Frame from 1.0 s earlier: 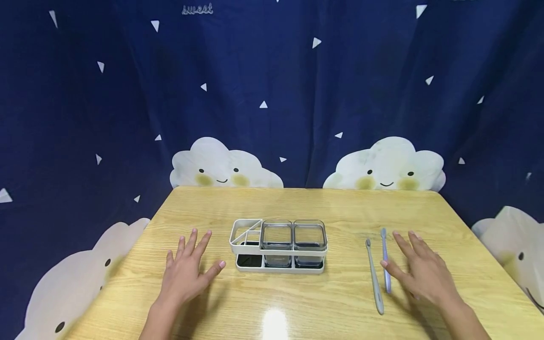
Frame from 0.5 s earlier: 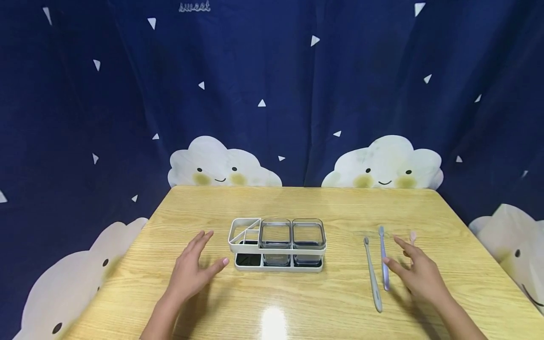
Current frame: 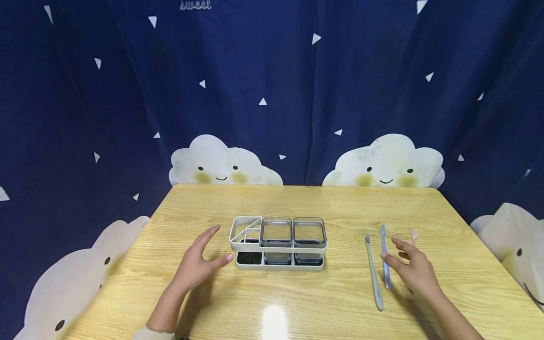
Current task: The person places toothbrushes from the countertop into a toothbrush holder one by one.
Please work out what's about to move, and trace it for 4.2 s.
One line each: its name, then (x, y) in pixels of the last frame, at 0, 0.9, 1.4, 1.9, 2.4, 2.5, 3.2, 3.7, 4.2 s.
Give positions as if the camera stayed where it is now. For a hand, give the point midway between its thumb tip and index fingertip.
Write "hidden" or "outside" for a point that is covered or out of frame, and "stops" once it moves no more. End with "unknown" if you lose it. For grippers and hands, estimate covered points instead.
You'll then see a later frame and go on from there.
left hand: (228, 241) (235, 235) (240, 231) stops

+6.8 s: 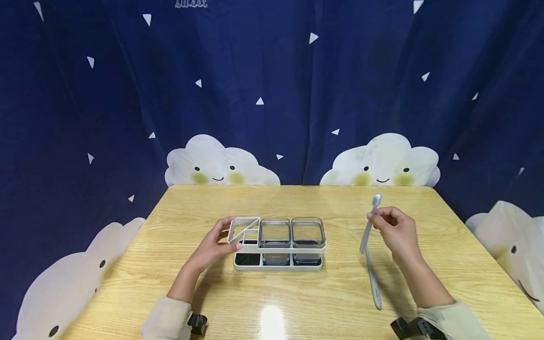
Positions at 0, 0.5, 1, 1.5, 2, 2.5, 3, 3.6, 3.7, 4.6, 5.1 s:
blue-lavender toothbrush: (370, 224) (359, 214) (342, 203) (322, 202) (303, 201) (287, 203) (274, 204) (259, 211) (258, 216) (256, 229) (256, 232)
right hand: (372, 214) (361, 204) (345, 194) (326, 193) (307, 193) (291, 195) (277, 194) (263, 201) (261, 204) (258, 217) (258, 222)

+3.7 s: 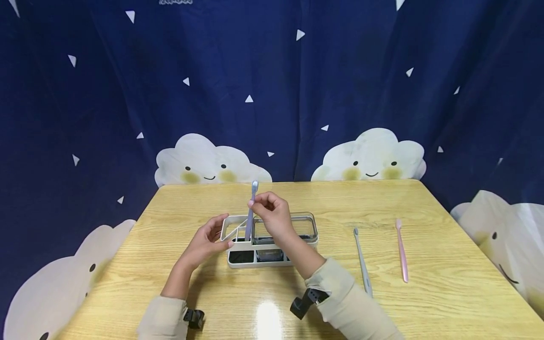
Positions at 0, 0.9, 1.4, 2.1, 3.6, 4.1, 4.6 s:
blue-lavender toothbrush: (251, 213) (249, 226) stops
right hand: (253, 202) (250, 215) (250, 219) (253, 217) (294, 216) (311, 215) (330, 214)

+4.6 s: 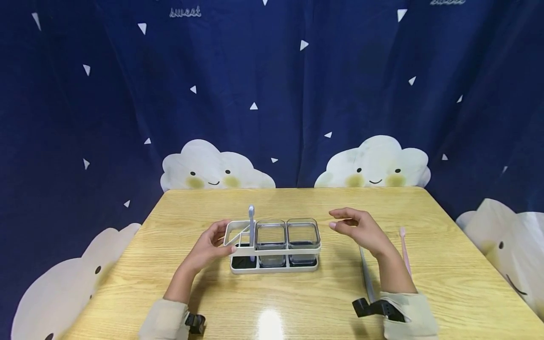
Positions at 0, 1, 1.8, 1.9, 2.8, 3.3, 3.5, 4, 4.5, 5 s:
right hand: (332, 220) (355, 227) (362, 239) (362, 239) (364, 245) (364, 251) (363, 253) (362, 256) (365, 253) (367, 243)

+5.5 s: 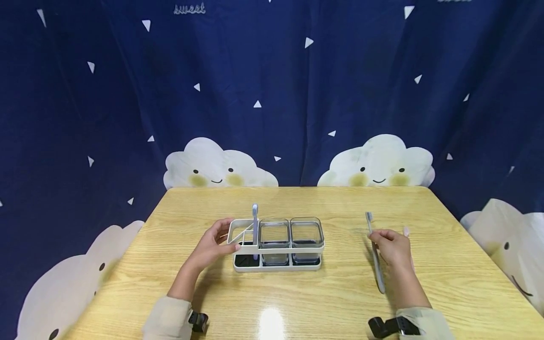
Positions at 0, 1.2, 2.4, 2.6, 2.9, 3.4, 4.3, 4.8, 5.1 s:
gray toothbrush: (375, 252) (363, 230) (347, 211) (342, 208) (336, 203) (320, 200) (290, 201) (280, 205) (272, 209)
right hand: (372, 233) (367, 217) (350, 202) (346, 198) (339, 194) (324, 192) (296, 193) (286, 196) (278, 199)

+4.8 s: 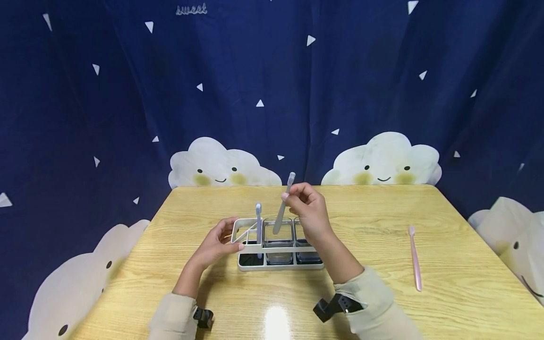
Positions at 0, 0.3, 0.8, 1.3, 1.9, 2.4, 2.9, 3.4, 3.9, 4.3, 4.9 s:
gray toothbrush: (283, 204) (275, 208) (267, 214) (262, 222) (259, 231) stops
right hand: (288, 195) (281, 198) (272, 203) (266, 211) (260, 223) (260, 228) (270, 224) (287, 226) (306, 222) (327, 219) (354, 220)

